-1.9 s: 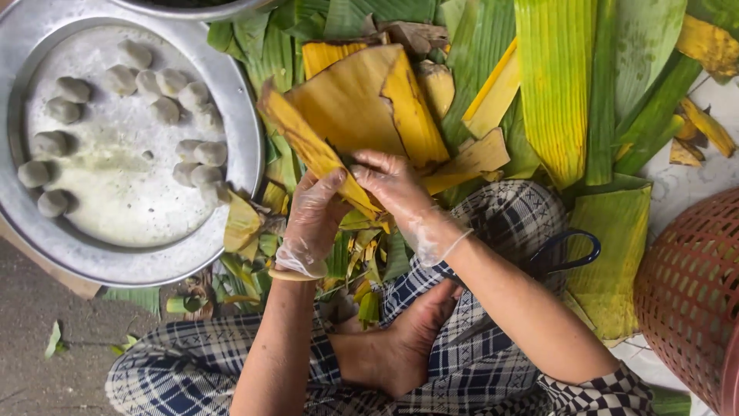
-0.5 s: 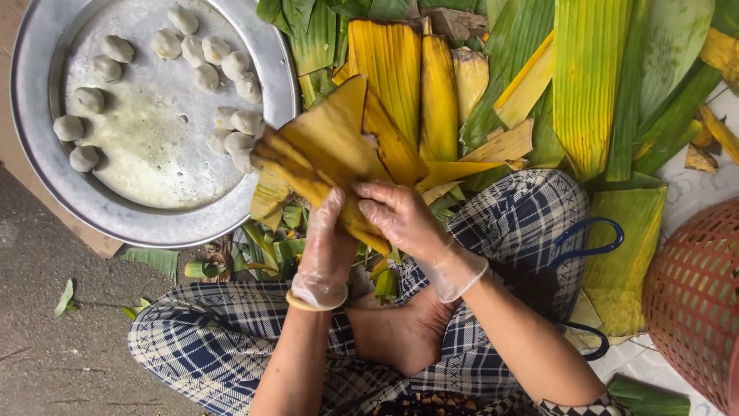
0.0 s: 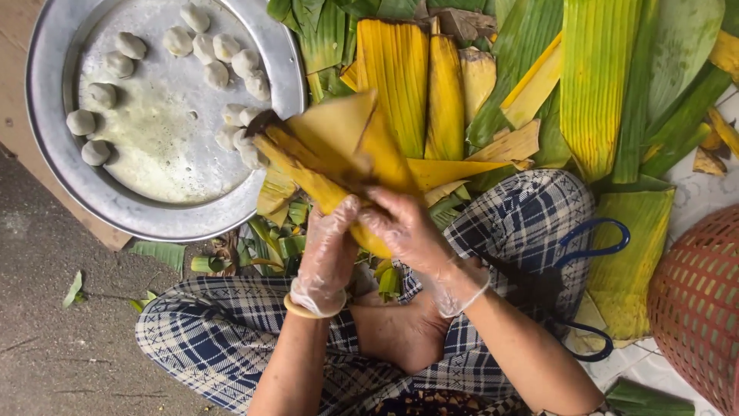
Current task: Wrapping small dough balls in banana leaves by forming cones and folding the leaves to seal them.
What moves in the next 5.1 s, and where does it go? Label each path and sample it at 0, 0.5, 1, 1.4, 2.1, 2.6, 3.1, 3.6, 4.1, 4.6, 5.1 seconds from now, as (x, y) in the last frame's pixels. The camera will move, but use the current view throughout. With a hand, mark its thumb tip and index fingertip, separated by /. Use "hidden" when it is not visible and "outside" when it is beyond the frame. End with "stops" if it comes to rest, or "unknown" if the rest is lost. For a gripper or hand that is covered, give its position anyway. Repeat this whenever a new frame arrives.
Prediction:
yellow banana leaf wrapper: (335, 168) (323, 199) (285, 217) (293, 199) (299, 184) (297, 195) (289, 198) (305, 211) (306, 206) (350, 244) (363, 250)
narrow yellow leaf scrap: hidden hidden (451, 116) (437, 92) stops
left hand: (353, 193)/(352, 178) (337, 238)/(322, 215) (313, 236)/(307, 206) (326, 210)/(315, 201) (317, 214)/(329, 190) (303, 190)/(315, 168) (308, 184)/(310, 177) (314, 202)/(328, 177) (360, 225)/(335, 198) (368, 265)/(371, 238) (351, 207)/(359, 196)
right hand: (362, 219)/(350, 193) (394, 191)/(388, 151) (393, 226)/(392, 126) (345, 215)/(349, 148) (358, 224)/(328, 193) (366, 223)/(360, 210) (354, 228)/(352, 205) (344, 236)/(345, 198) (365, 247)/(371, 187) (372, 221)/(350, 219) (375, 239)/(358, 198)

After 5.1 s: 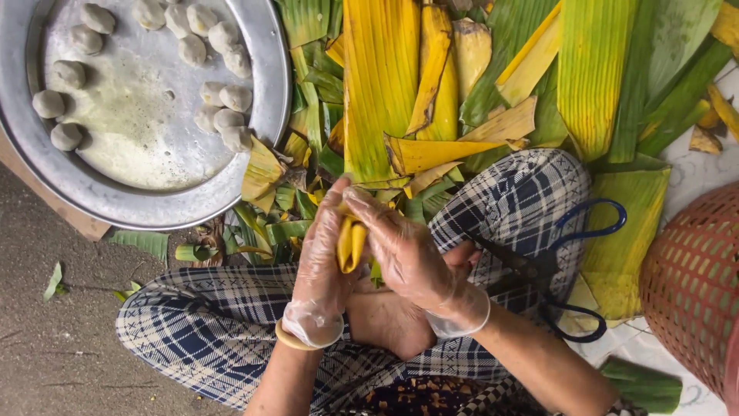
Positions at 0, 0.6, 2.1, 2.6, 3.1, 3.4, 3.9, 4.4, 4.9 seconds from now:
yellow banana leaf wrapper: (351, 243) (340, 164) outside outside outside stops
green banana leaf wrapper: hidden hidden hidden hidden hidden (563, 8) (563, 8) (563, 8) outside
long yellow-green leaf strip: (592, 64) (592, 64) (592, 64) (592, 64) (592, 64) (592, 64) (670, 44) outside (666, 48)
left hand: (337, 197)/(345, 183) (318, 164)/(324, 137) (274, 146)/(302, 137) (273, 139)/(307, 136) (307, 153)/(319, 136) (325, 167)/(332, 150) (340, 174)/(345, 161) (343, 170)/(348, 165) (342, 168)/(347, 158)
right hand: (364, 230)/(344, 188) (358, 194)/(348, 145) outside unknown

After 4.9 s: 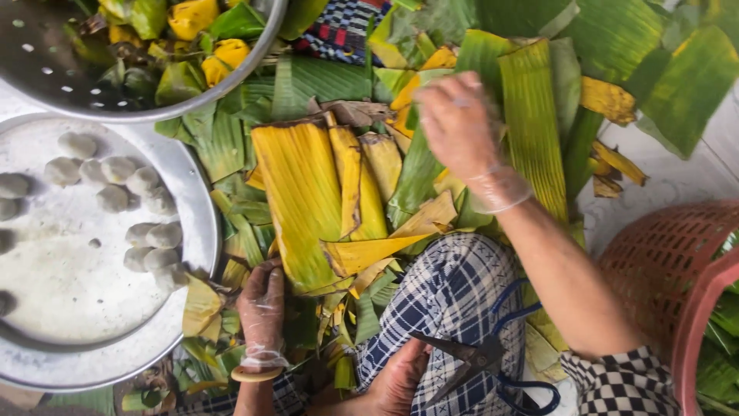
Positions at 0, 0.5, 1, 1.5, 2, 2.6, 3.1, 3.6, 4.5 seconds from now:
green banana leaf wrapper: (468, 75) (344, 54) (283, 201) (276, 305) (247, 327) (225, 262) (201, 332) (223, 293) (252, 315)
torn wide green leaf piece: hidden hidden hidden hidden (383, 173) (451, 153) stops
left hand: (279, 276)/(282, 264) (266, 282)/(268, 267) (256, 292)/(256, 251) (236, 330)/(232, 309) (202, 309)/(200, 302) (142, 365)/(140, 302) (209, 349)/(215, 311) (196, 325)/(194, 304) (191, 317)/(208, 295)
right hand: (425, 100)/(419, 95) (377, 48)/(380, 49) (319, 265)/(305, 248) (277, 267)/(268, 259) (310, 204)/(314, 207) (246, 266)/(239, 265) (273, 356)/(189, 341) (281, 317)/(275, 270) (309, 300)/(278, 282)

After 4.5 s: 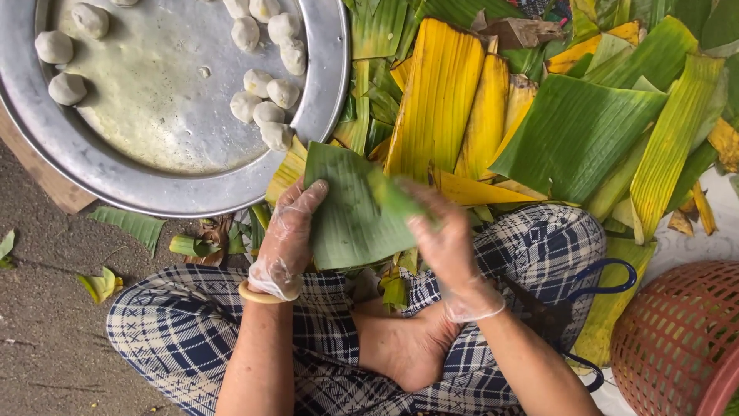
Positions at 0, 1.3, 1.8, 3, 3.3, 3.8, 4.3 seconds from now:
green banana leaf wrapper: (356, 208) (341, 191) (351, 224) (157, 200) (216, 146) (217, 193) (335, 179)
small green leaf scrap: (395, 196) (555, 121) stops
left hand: (330, 181)/(328, 170) (302, 179)/(293, 152) (357, 193)/(360, 170) (148, 207)/(115, 180) (172, 207)/(73, 195) (201, 211)/(203, 186) (278, 216)/(271, 177)
right hand: (415, 216)/(401, 186) (397, 207)/(381, 188) (376, 218)/(374, 212) (131, 166)/(107, 121) (251, 145)/(217, 113) (306, 293)/(278, 261) (376, 194)/(381, 165)

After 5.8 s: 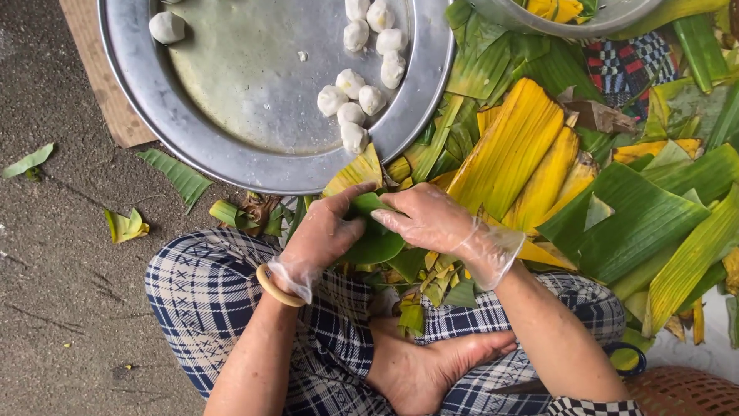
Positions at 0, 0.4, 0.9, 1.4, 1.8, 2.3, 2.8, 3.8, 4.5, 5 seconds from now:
green banana leaf wrapper: (372, 229) (375, 207) (382, 188) (286, 193) (202, 170) (199, 158) (186, 145) (210, 128) (311, 176) (339, 171)
white dough ball: outside outside outside outside outside (298, 16) (266, 47) (242, 62) (332, 192) (352, 191)
left hand: (362, 227)/(374, 184) (364, 202)/(366, 178) (367, 192)/(364, 168) (281, 209)/(273, 170) (200, 177)/(191, 163) (197, 165)/(186, 150) (184, 153)/(172, 137) (199, 141)/(192, 130) (299, 176)/(313, 162) (351, 166)/(338, 161)
right hand: (382, 215)/(373, 201) (389, 199)/(380, 173) (384, 193)/(393, 169) (324, 195)/(312, 178) outside (298, 23)/outside (275, 75)/(257, 45) (243, 66)/(242, 68) (349, 181)/(366, 124) (365, 203)/(367, 165)

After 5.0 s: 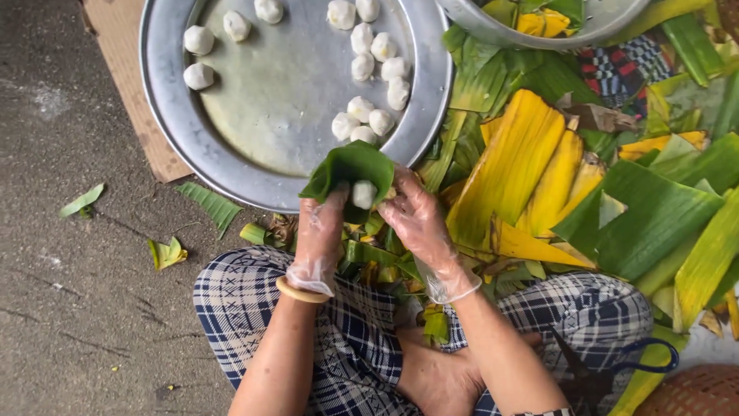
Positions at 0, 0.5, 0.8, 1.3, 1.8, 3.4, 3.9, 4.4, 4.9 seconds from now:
green banana leaf wrapper: (350, 176) (372, 167) (376, 178) (364, 167) (362, 179) (632, 253) (669, 256) (674, 257) (498, 302)
broad yellow banana leaf: (506, 164) (506, 164) (506, 164) (506, 164) (506, 164) (541, 119) (611, 183) (527, 150) (591, 139)
left hand: (360, 169)/(350, 167) (377, 212)/(364, 158) (374, 193)/(372, 162) (367, 193)/(370, 177) (357, 195)/(362, 181) (571, 188)/(581, 189) (725, 174)/(728, 150) (503, 141)/(501, 117) (705, 121)/(703, 137)
right hand: (378, 205)/(376, 168) (387, 184)/(391, 165) (384, 188)/(380, 172) (368, 205)/(364, 179) (367, 222)/(352, 193) (644, 253)/(647, 246) (683, 263)/(683, 247) (684, 267)/(691, 256) (507, 300)/(486, 275)

